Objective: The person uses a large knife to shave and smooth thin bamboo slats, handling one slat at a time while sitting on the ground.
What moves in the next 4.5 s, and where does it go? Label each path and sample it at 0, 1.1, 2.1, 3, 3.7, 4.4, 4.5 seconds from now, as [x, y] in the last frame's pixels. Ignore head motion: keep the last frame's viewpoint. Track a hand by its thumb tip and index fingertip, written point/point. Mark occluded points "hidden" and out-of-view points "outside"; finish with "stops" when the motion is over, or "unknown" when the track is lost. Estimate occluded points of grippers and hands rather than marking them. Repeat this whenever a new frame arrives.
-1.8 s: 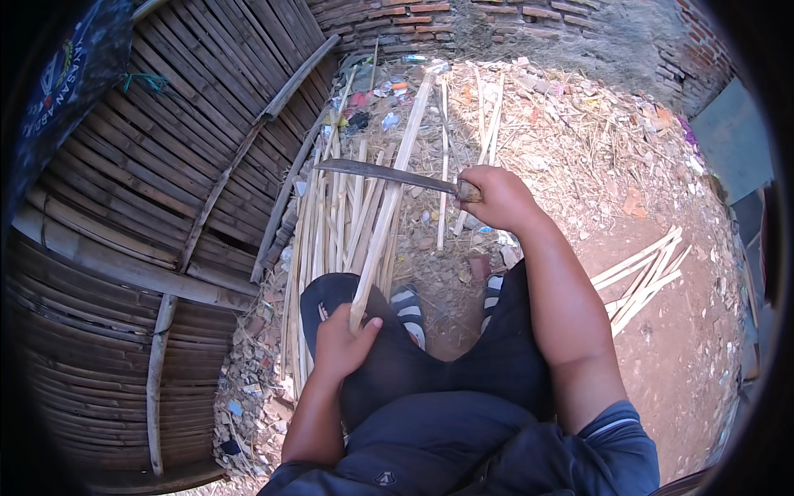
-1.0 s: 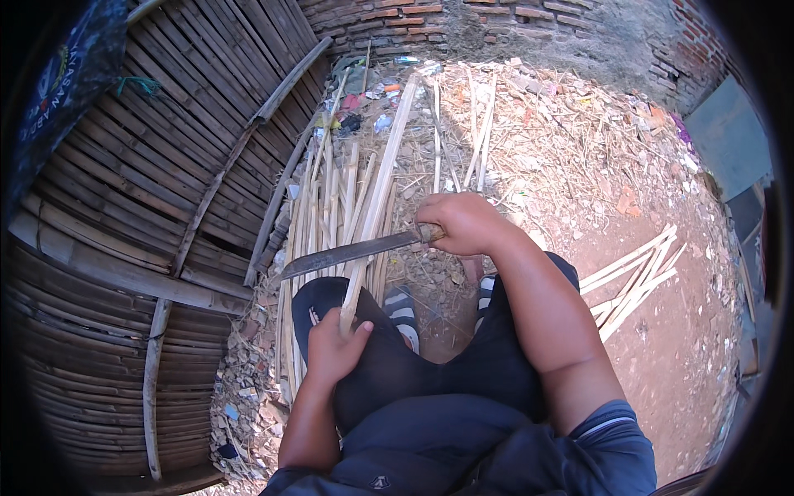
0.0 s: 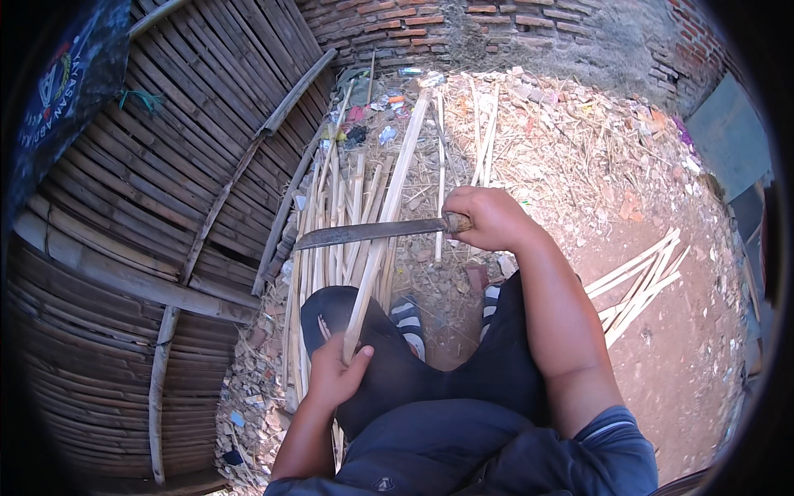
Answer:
large knife with wooden handle: [383, 229] [385, 185] [399, 194] [394, 200] [388, 204] [377, 265] [385, 223]
long pale bamboo slat: [385, 223] [374, 249] [382, 231] [374, 229] [377, 231] stops
left hand: [368, 347]/[356, 347] [344, 374]/[343, 372] [376, 348]/[362, 342] stops
right hand: [452, 236]/[450, 215] [452, 211]/[456, 190] [458, 225]/[459, 201] [454, 230]/[452, 204] [451, 239]/[453, 215] [447, 269]/[439, 244] [449, 244]/[445, 221]

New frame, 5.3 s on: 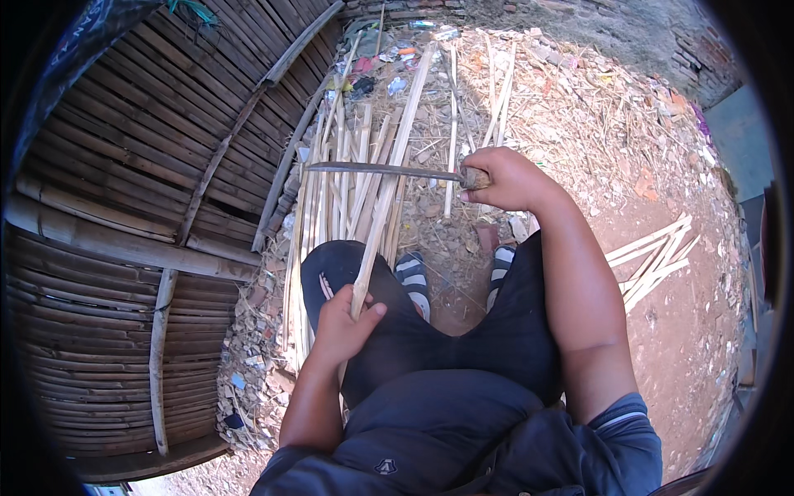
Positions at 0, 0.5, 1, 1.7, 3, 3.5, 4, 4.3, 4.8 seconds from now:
large knife with wooden handle: [397, 170] [395, 176] [400, 156] [382, 222] [404, 147] [404, 155] [410, 141] [375, 234] [385, 210]
right hand: [466, 200]/[464, 174] [464, 202]/[461, 176] [470, 185]/[469, 161] [454, 226]/[450, 203] [469, 183]/[470, 153] [468, 188]/[472, 163] [469, 185]/[472, 161] [447, 239]/[438, 209] [455, 223]/[453, 196]

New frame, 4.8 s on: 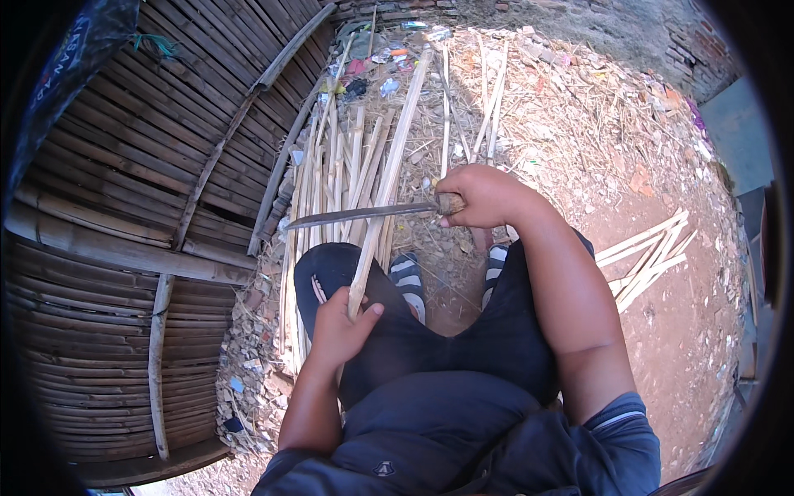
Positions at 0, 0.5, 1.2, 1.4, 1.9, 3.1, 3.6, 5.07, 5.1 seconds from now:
large knife with wooden handle: [375, 212] [382, 188] [366, 227] [399, 133] [398, 133] [391, 152] [402, 140] stops
right hand: [446, 223]/[442, 196] [450, 209]/[453, 186] [436, 226]/[432, 201] [458, 171]/[461, 147] [454, 175]/[458, 151] [458, 183]/[457, 159] [467, 170]/[464, 149] [459, 184]/[461, 158] [460, 183]/[462, 156]

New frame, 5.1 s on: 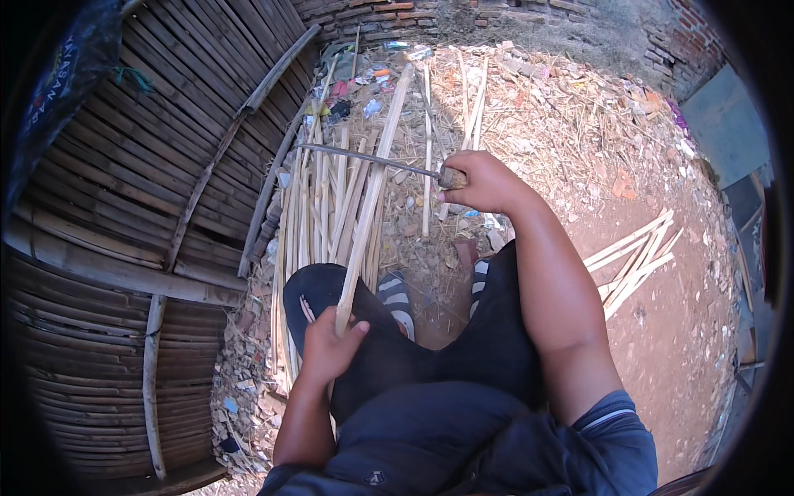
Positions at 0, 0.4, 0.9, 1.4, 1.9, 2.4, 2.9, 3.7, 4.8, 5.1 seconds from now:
large knife with wooden handle: [381, 160] [361, 196] [413, 157] [420, 147] [399, 138] [381, 148] [398, 142] [433, 128] [404, 148] [387, 178]
long pale bamboo slat: [368, 202] [385, 205] [410, 201] [400, 200] [391, 186] [378, 198] [379, 198] [385, 201] [376, 195] [368, 193]
left hand: [365, 325]/[351, 322] [367, 327]/[354, 315] [373, 330]/[364, 317] [374, 323]/[362, 316] [365, 323]/[358, 313] [350, 317]/[346, 318] stops
right hand: [441, 199]/[443, 173] [436, 202]/[432, 179] [478, 179]/[478, 161] [478, 176]/[486, 162] [470, 170]/[475, 157] [453, 175]/[453, 159] [465, 170]/[470, 157] [488, 162]/[492, 149] [463, 184]/[470, 167] [455, 198]/[456, 177]

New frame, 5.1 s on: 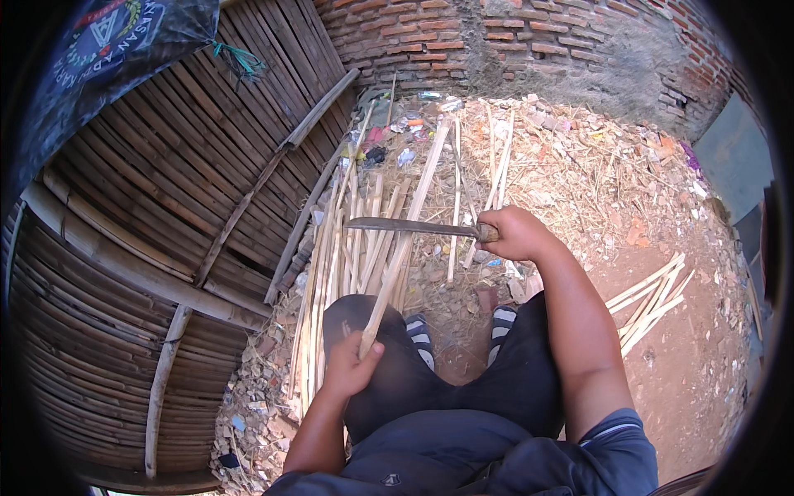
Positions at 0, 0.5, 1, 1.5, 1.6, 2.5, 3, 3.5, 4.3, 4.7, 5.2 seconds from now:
large knife with wooden handle: [422, 227] [426, 217] [431, 206] [438, 200] [458, 177] [403, 271] [400, 280] [394, 294] [422, 191] [407, 233] [432, 201]
right hand: [482, 248]/[483, 229] [479, 242]/[485, 228] [479, 236]/[484, 221] [480, 239]/[486, 224] [487, 225]/[496, 212] [467, 271]/[469, 253] [468, 275]/[465, 256] [467, 281]/[460, 269] [476, 233]/[478, 219] [468, 253]/[472, 238] [487, 236]/[493, 224]

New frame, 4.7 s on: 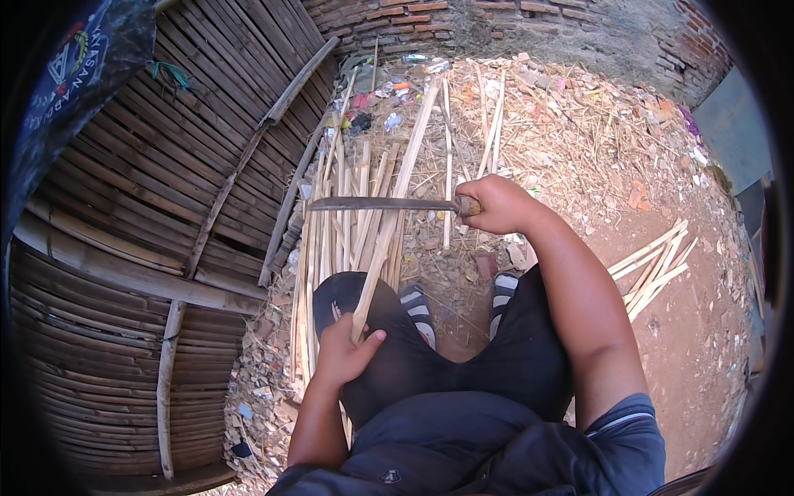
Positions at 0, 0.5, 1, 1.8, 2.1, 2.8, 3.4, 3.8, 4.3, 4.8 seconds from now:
large knife with wooden handle: [393, 203] [419, 167] [401, 191] [398, 190] [378, 247] [427, 144] [432, 142] [394, 211] [385, 260] [384, 271]
long pale bamboo slat: [393, 211] [380, 206] [375, 207] [389, 210] stops
right hand: [461, 221]/[465, 204] [481, 201]/[487, 188] [469, 216]/[470, 201] [463, 221]/[460, 200] [447, 249]/[449, 231] [474, 197]/[481, 179] [479, 192]/[485, 173] [460, 231]/[462, 212] [455, 250]/[451, 232] [455, 257]/[450, 237]

